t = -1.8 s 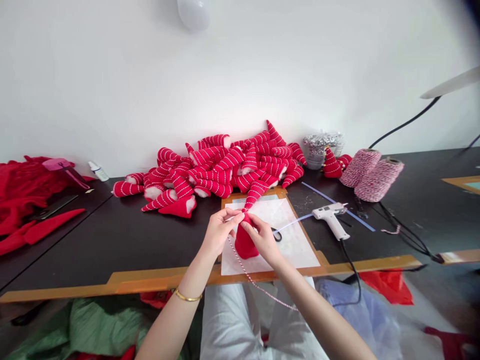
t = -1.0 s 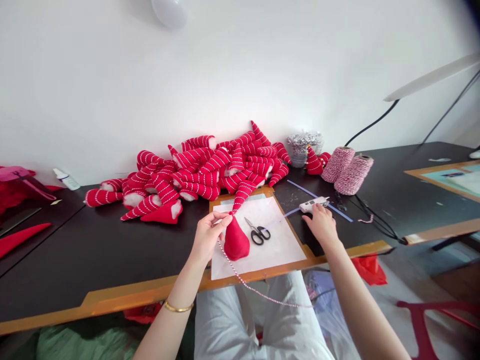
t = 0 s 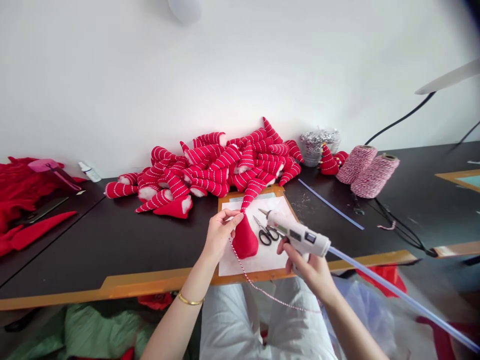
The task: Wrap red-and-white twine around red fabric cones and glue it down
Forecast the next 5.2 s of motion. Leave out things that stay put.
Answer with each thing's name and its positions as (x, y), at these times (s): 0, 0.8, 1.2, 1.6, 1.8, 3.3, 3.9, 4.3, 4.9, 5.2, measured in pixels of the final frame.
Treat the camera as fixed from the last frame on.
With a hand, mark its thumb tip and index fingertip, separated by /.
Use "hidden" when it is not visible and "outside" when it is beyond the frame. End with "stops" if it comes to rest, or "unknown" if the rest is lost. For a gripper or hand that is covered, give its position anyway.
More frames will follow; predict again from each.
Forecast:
red fabric cone: (245, 238) (245, 238) (246, 238) (246, 238) (246, 238) (245, 237) (249, 232) (260, 272) (257, 283) (246, 240)
white hot glue gun: (297, 236) (280, 236) (281, 236) (282, 237) (280, 236) (307, 210) (316, 213) stops
length of red-and-white twine: (252, 285) (252, 285) (252, 285) (253, 285) (253, 285) (254, 286) (253, 286) (271, 305) (267, 321) (265, 308)
left hand: (243, 215)/(240, 217) (245, 215)/(242, 217) (245, 215)/(242, 217) (245, 215)/(242, 217) (246, 215)/(242, 217) (242, 215)/(236, 216) (235, 214)/(225, 218) (231, 240)/(235, 238) (250, 253)/(263, 263) (234, 217)/(258, 220)
right hand: (284, 243)/(282, 242) (269, 245)/(269, 247) (270, 245)/(270, 247) (270, 247)/(270, 250) (269, 246)/(270, 247) (298, 217)/(299, 216) (266, 240)/(266, 216) (259, 269)/(249, 253) (273, 274)/(269, 257) (269, 276)/(263, 271)

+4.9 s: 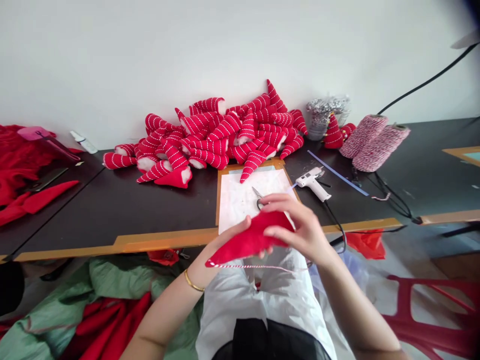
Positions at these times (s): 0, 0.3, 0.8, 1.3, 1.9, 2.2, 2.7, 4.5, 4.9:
red fabric cone: (251, 238) (242, 203) (244, 201) (240, 201) (247, 203) (250, 203) (248, 204) hidden (255, 207)
length of red-and-white twine: (259, 267) (257, 256) (254, 236) (251, 233) (249, 233) (252, 230) (251, 228) (254, 223) (255, 223)
left hand: (245, 215)/(258, 225) (231, 180)/(255, 186) (237, 190)/(253, 193) (231, 182)/(251, 188) (240, 186)/(259, 192) (243, 190)/(259, 192) (245, 189)/(262, 193) unknown
right hand: (266, 228)/(263, 215) (262, 232)/(257, 229) (254, 232)/(253, 241) (251, 231)/(252, 238) (249, 230)/(255, 236) (253, 229)/(254, 235) (252, 227)/(255, 234) (255, 222)/(260, 228) (257, 220)/(260, 225)

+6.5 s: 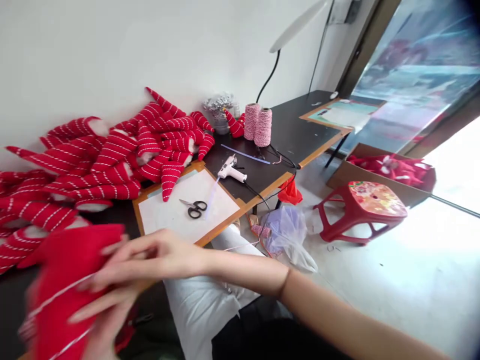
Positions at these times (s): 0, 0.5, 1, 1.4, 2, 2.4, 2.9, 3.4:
red fabric cone: hidden hidden (131, 287) (117, 289) (88, 318) (112, 290) (129, 207) (109, 161)
length of red-and-white twine: hidden hidden (157, 268) (139, 274) (116, 306) (193, 291) (185, 234) (165, 192)

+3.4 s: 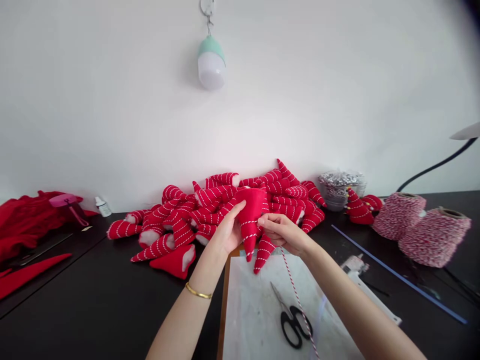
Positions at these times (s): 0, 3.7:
red fabric cone: (251, 217) (288, 187)
length of red-and-white twine: (293, 285) (348, 304)
left hand: (246, 203)/(251, 203) (262, 234)/(253, 224)
right hand: (259, 220)/(267, 229) (295, 192)/(300, 204)

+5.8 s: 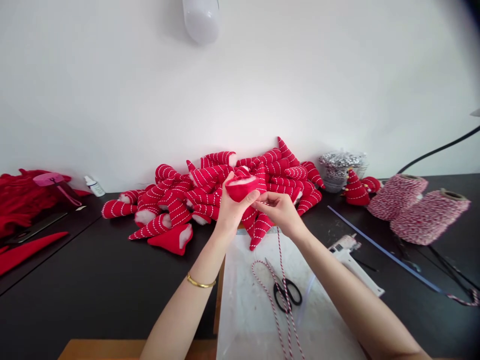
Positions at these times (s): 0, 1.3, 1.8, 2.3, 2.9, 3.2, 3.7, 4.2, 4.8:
red fabric cone: (242, 187) (243, 192) (248, 209) (251, 204) (248, 211) (246, 215) (247, 213) (249, 215) (248, 195)
length of red-and-white twine: (282, 265) (284, 264) (288, 263) (290, 263) (294, 263) (289, 265) (294, 262) (285, 256) (278, 256)
left hand: (254, 189)/(238, 174) (254, 189)/(238, 177) (246, 184)/(254, 183) (244, 181)/(238, 174) (246, 184)/(248, 181) (240, 179)/(253, 182) (253, 187)/(251, 182) (242, 184)/(256, 187) (267, 205)/(237, 179)
right hand: (250, 203)/(253, 206) (250, 203)/(255, 207) (259, 195)/(260, 199) (256, 195)/(261, 201) (259, 196)/(260, 200) (258, 196)/(264, 206) (257, 198)/(259, 201) (264, 192)/(262, 197) (256, 194)/(259, 195)

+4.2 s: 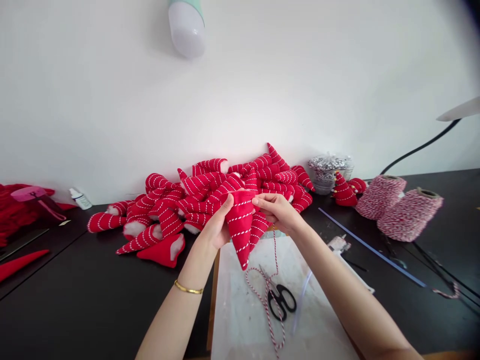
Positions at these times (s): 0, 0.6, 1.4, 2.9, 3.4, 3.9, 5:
red fabric cone: (240, 222) (239, 202) (245, 201) (268, 194) (248, 222) (242, 218) (237, 213)
length of red-and-white twine: (276, 262) (269, 263) (269, 262) (274, 260) (271, 261) (269, 258) (276, 251)
left hand: (232, 192)/(246, 193) (258, 211)/(228, 186) (261, 208)/(241, 188) (251, 212)/(251, 192) (253, 203)/(253, 195) (241, 196)/(250, 194) (240, 195)/(242, 190)
right hand: (253, 199)/(253, 204) (246, 202)/(249, 202) (250, 199)/(250, 190) (280, 177)/(281, 183) (257, 192)/(253, 190) (262, 188)/(255, 185) (263, 187)/(265, 196)

